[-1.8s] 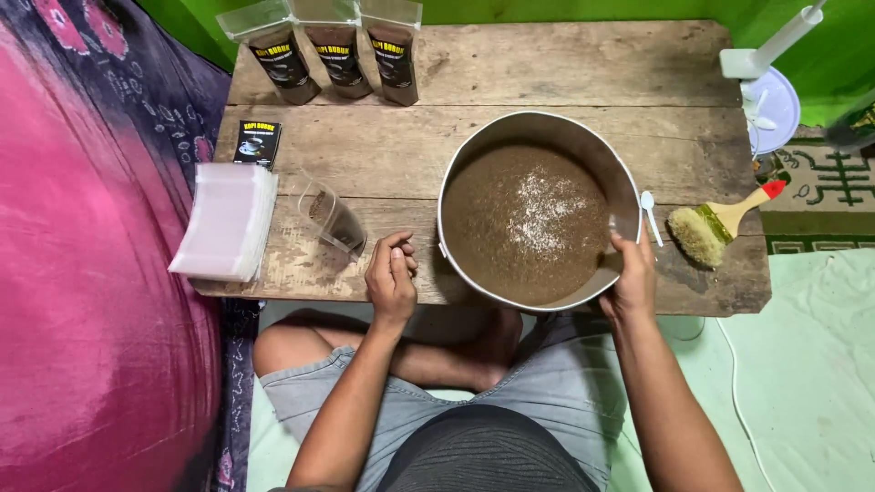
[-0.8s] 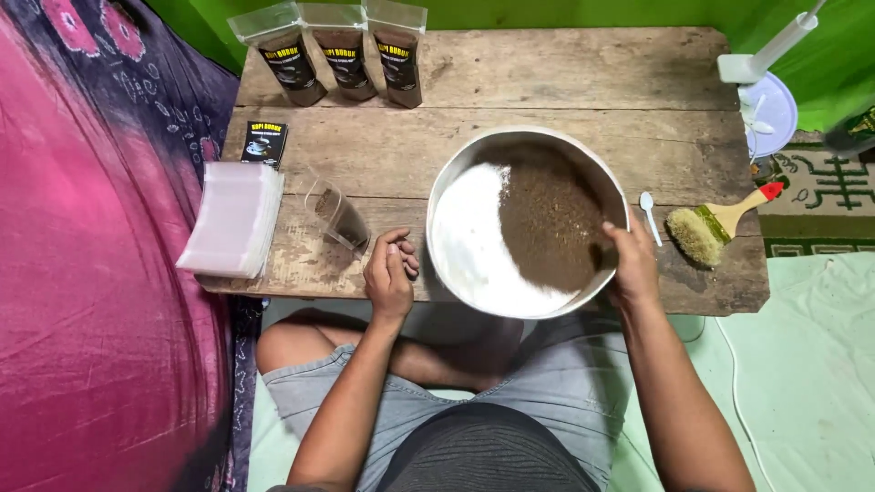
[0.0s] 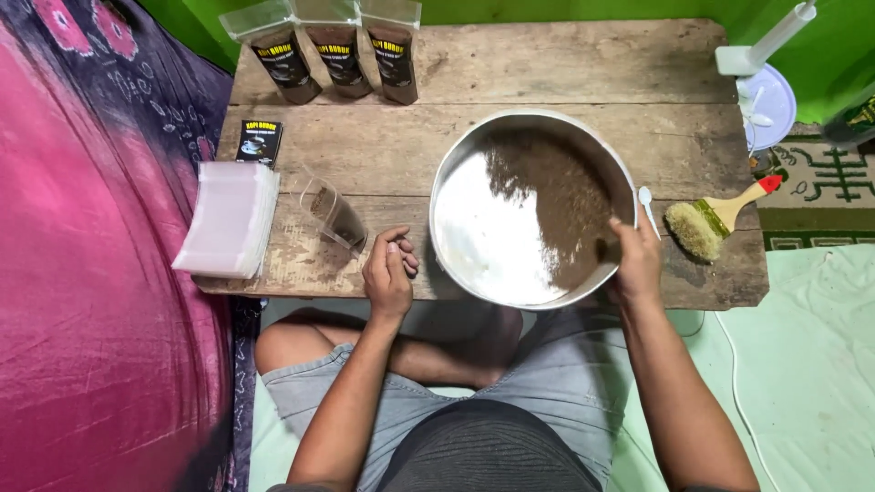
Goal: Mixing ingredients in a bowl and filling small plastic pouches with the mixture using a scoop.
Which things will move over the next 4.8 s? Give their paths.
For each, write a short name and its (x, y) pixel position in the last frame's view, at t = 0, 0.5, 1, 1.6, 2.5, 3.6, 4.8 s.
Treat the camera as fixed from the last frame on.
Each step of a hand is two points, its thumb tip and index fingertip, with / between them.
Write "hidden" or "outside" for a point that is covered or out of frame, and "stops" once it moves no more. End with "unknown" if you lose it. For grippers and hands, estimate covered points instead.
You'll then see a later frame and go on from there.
round metal pot: (533, 210) (536, 202) (527, 225) (513, 251) (518, 231) (525, 239) (525, 239)
small white plastic spoon: hidden hidden hidden hidden (634, 218) hidden (500, 258)
left hand: (389, 243)/(409, 232) (389, 244)/(408, 232) (387, 243)/(408, 231) (423, 249)/(422, 224) (430, 240)/(427, 218) (412, 238)/(419, 220) (397, 261)/(399, 244)
right hand: (616, 225)/(628, 196) (621, 219)/(634, 190) (607, 223)/(617, 195) (606, 175)/(595, 171) (636, 223)/(642, 220) (512, 220)/(513, 201) (491, 270)/(499, 283)

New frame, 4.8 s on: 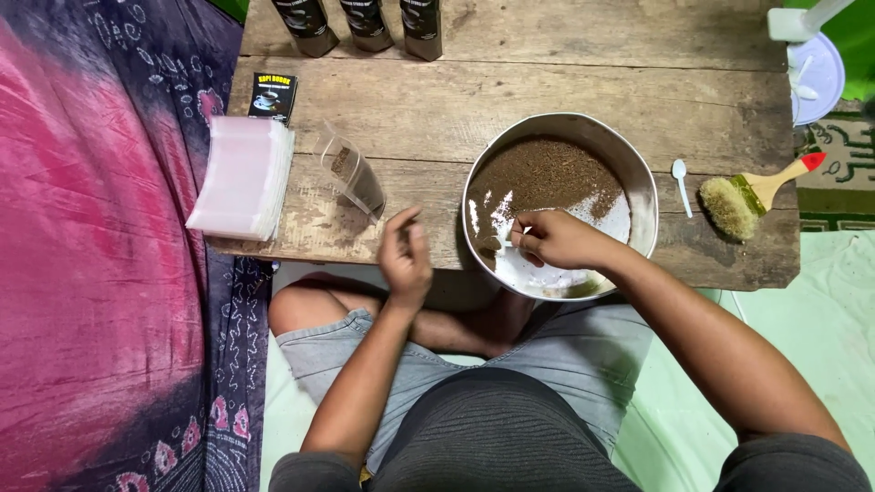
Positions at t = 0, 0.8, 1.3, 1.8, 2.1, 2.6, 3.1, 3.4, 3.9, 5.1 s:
small white plastic spoon: (526, 230) (539, 233) (535, 217) (449, 221) (420, 207) (418, 191) (401, 195) (396, 196) (405, 191) (411, 180)
clear coffee pouch with black label: (354, 178) (370, 194) (452, 236) (439, 225) (423, 213) (420, 207) (421, 205) stops
left hand: (416, 228)/(419, 210) (411, 195)/(376, 153) (470, 257)/(460, 206) (467, 239)/(449, 184) (450, 234)/(419, 171) (440, 237)/(426, 188) (438, 231)/(427, 185) (437, 231)/(427, 185) (433, 233)/(427, 185) (425, 230)/(425, 198)
right hand: (516, 241)/(524, 255) (547, 234)/(547, 242) (545, 215)/(547, 226) (470, 213)/(462, 220) (440, 197)/(435, 209) (421, 183)/(434, 178) (404, 184)/(405, 182) (407, 195)/(405, 185) (408, 176)/(412, 175) (408, 163)/(416, 160)

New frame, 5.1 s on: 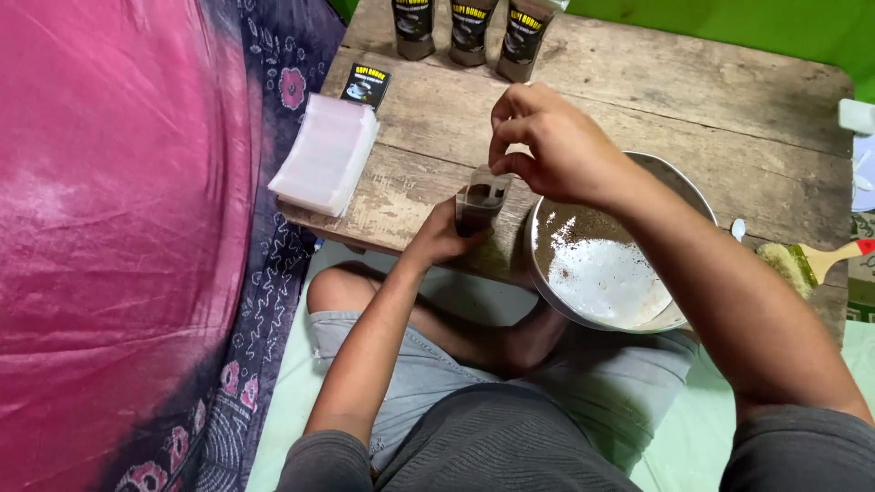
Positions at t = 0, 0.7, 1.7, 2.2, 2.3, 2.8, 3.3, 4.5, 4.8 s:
small white plastic spoon: (492, 182) (497, 185) (485, 188) (482, 185) (483, 182) (479, 180) (490, 173) (618, 243) (605, 258)
clear coffee pouch with black label: (479, 206) (479, 207) (472, 205) (477, 201) (477, 201) (476, 201) (477, 201) (453, 195) (447, 189)
left hand: (481, 235)/(487, 205) (485, 237)/(490, 204) (482, 236)/(476, 207) (483, 236)/(474, 212) (482, 237)/(476, 214) (478, 233)/(479, 200) (480, 233)/(478, 204) (474, 218)/(455, 190) (480, 209)/(443, 163)
right hand: (494, 166)/(503, 165) (498, 170)/(504, 172) (486, 180)/(504, 171) (493, 172)/(506, 166) (494, 167)/(506, 163) (495, 166)/(499, 168) (501, 155)/(512, 158) (655, 246)/(659, 243) (635, 262)/(621, 253)

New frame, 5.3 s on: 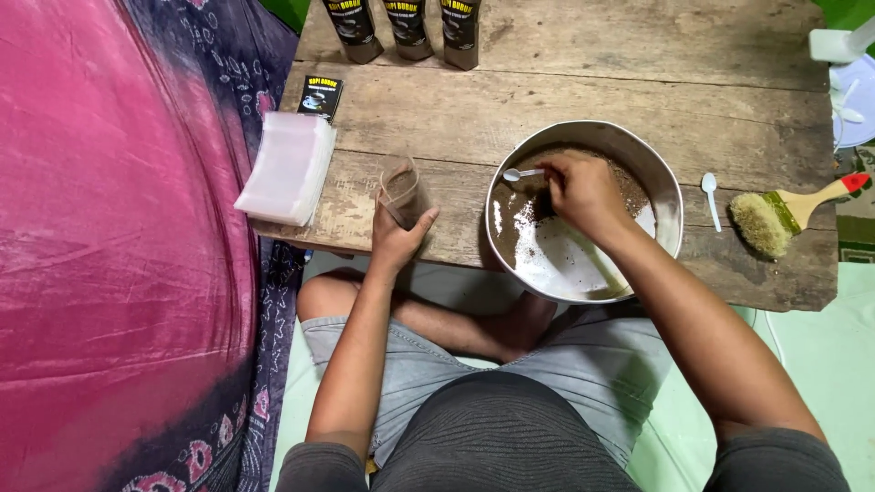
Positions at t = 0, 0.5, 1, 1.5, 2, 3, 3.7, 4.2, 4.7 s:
small white plastic spoon: (528, 174) (520, 235) (528, 248) (541, 247) (558, 228) (508, 191) (530, 239) (531, 263) (557, 253)
clear coffee pouch with black label: (403, 194) (406, 193) (408, 191) (432, 192) (460, 206) (445, 220) (421, 203) (420, 202) (413, 204)
left hand: (443, 214)/(402, 177) (438, 215)/(405, 183) (441, 215)/(402, 178) (468, 218)/(441, 160) (492, 238)/(471, 169) (476, 236)/(452, 186) (450, 224)/(432, 192) (449, 224)/(431, 193) (438, 218)/(408, 157)
right hand: (551, 179)/(539, 169) (545, 226)/(531, 232) (551, 255)/(538, 248) (565, 248)/(554, 249) (590, 230)/(576, 231) (559, 188)/(538, 181) (549, 237)/(543, 240) (552, 265)/(543, 265) (589, 253)/(574, 253)

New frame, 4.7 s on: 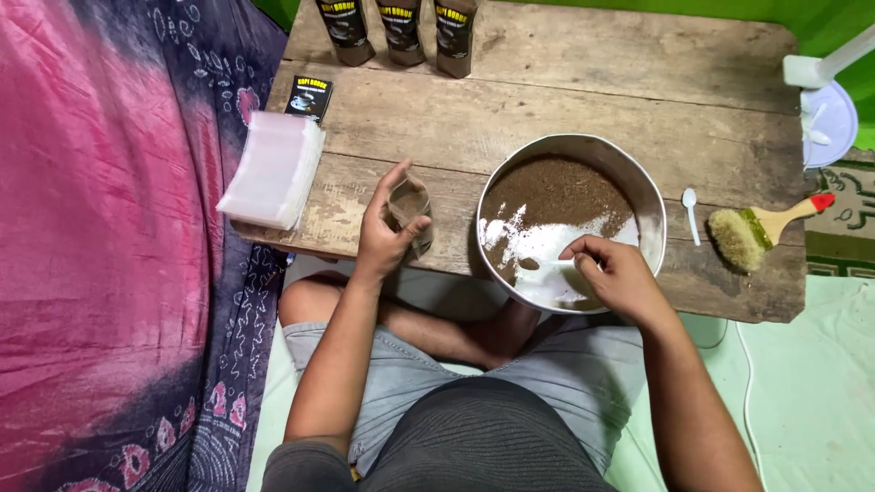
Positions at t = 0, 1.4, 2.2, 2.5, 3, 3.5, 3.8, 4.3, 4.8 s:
small white plastic spoon: (550, 262) (468, 208) (520, 254) (532, 180) (515, 253) (545, 222) (524, 188) (548, 196) (539, 189)
clear coffee pouch with black label: (410, 209) (459, 222) (439, 211) (436, 209) (435, 207) (468, 213) (471, 213) (426, 219) (447, 211)
left hand: (434, 224)/(407, 162) (495, 236)/(474, 182) (465, 236)/(444, 187) (463, 239)/(444, 190) (466, 234)/(437, 174) (499, 232)/(483, 178) (499, 234)/(483, 179) (452, 238)/(426, 179) (468, 232)/(452, 187)
right hand: (581, 263)/(566, 263) (498, 204)/(485, 202) (540, 255)/(534, 252) (550, 190)/(546, 187) (531, 253)/(526, 254) (577, 219)/(566, 224) (561, 188)/(549, 187) (586, 200)/(573, 193) (554, 201)/(547, 194)

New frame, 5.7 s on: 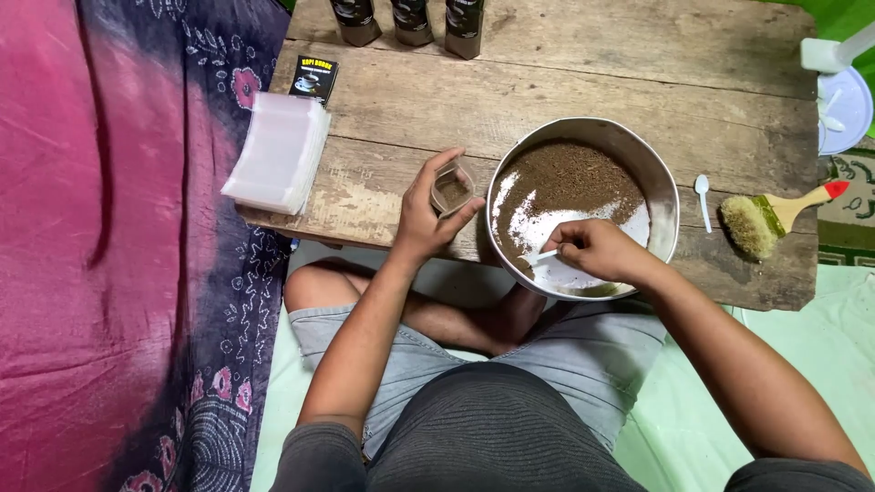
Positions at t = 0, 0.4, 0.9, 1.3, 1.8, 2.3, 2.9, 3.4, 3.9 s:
small white plastic spoon: (544, 256) (565, 206) (484, 202) (574, 238) hidden hidden hidden hidden hidden
clear coffee pouch with black label: (453, 190) (483, 202) (466, 204) (437, 194) (454, 200) (460, 223) (455, 231) (465, 250) (470, 236)
left hand: (485, 204)/(462, 152) (511, 218)/(498, 168) (496, 218)/(476, 167) (461, 224)/(428, 148) (488, 218)/(434, 174) (494, 257)/(432, 190) (493, 263)/(427, 201) (477, 263)/(446, 193) (452, 203)/(448, 197)
right hand: (563, 255)/(552, 256) (600, 204)/(584, 206) (532, 200)/(511, 192) (602, 238)/(592, 233) (482, 238)/(489, 174) (526, 224)/(563, 252) (501, 244)/(523, 246) (484, 213)/(484, 197) (496, 182)/(499, 187)

